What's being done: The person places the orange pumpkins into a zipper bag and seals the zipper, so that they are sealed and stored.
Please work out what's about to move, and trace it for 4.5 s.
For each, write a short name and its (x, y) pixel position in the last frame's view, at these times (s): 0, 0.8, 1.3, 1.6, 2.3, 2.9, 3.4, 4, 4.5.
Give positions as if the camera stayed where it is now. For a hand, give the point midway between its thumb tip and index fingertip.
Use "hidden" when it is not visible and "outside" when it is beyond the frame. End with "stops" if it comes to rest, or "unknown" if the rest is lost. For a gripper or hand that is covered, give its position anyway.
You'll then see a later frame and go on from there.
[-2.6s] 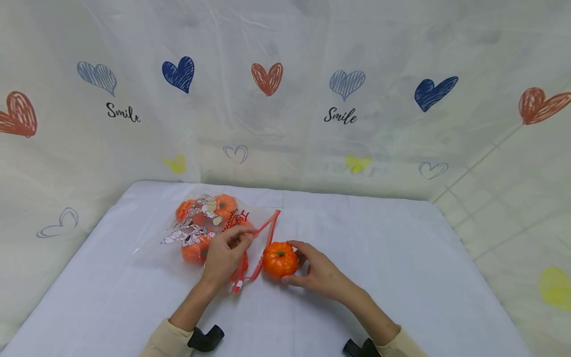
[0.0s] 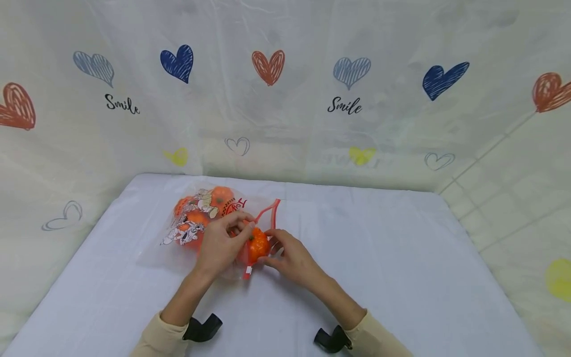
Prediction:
small orange pumpkin: (255, 244) (256, 217) (248, 214) (242, 214) (238, 219) (240, 224) stops
left hand: (262, 224) (262, 222) (258, 218) (257, 216) (255, 215) (257, 217) (259, 222) (250, 240) (249, 250)
right hand: (268, 249) (269, 224) (261, 222) (258, 225) (251, 229) (260, 235) (261, 262) (255, 267) (258, 262)

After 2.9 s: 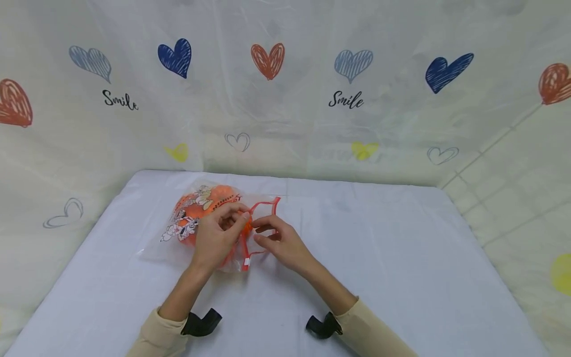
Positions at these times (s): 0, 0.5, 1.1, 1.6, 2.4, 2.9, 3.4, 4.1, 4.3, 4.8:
clear printed zipper bag of pumpkins: (210, 223) (209, 224) (210, 222) (212, 222) (218, 217) stops
left hand: (257, 214) (259, 219) (250, 238) (249, 247) (264, 247) (266, 246) (268, 247) (270, 250) stops
right hand: (260, 232) (261, 260) (255, 264) (258, 260) (267, 238) (269, 237) (272, 234) (274, 232) (275, 231) (274, 242)

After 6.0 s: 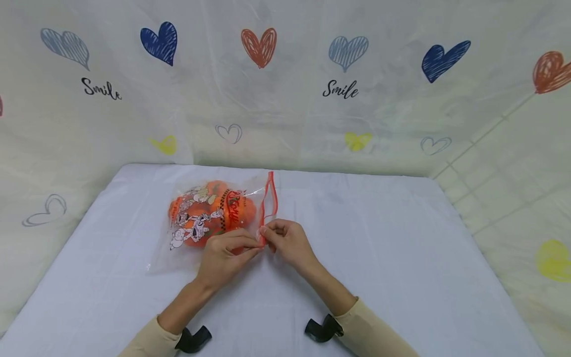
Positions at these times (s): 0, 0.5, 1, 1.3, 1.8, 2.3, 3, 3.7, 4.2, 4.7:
clear printed zipper bag of pumpkins: (214, 215) (218, 217) (218, 217) (219, 217) (224, 218) (225, 220) (227, 222) stops
small orange pumpkin: (242, 210) (246, 211) (246, 210) (248, 211) (253, 214) (254, 215) (256, 213) (259, 216) stops
left hand: (269, 249) (271, 252) (275, 242) (271, 240) (276, 244) (277, 249) (276, 242) (266, 214) (262, 215) (261, 216)
right hand: (268, 235) (271, 229) (273, 228) (274, 229) (278, 224) (277, 223) (281, 221) stops

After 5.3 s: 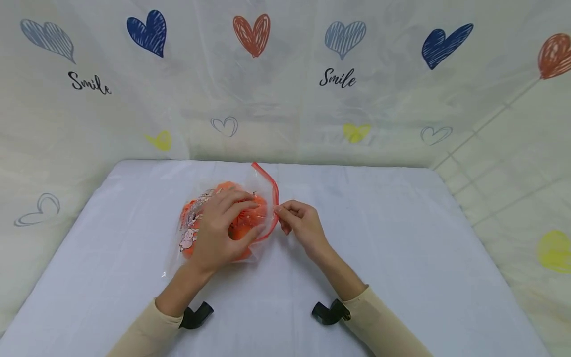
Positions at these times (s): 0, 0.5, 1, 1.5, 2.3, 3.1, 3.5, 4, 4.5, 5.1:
left hand: (267, 217) (281, 230) (283, 233) (279, 231) (282, 238) (282, 245) (283, 250) (285, 253) stops
right hand: (283, 213) (284, 214) (285, 216) (284, 217) (284, 212) (284, 209) (288, 206) (290, 203) (290, 200) (291, 199)

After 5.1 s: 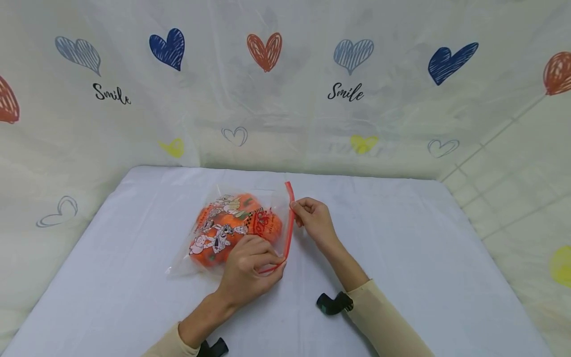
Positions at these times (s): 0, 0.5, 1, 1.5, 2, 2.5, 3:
right hand: (298, 207) (301, 204) (302, 203) (303, 200) stops

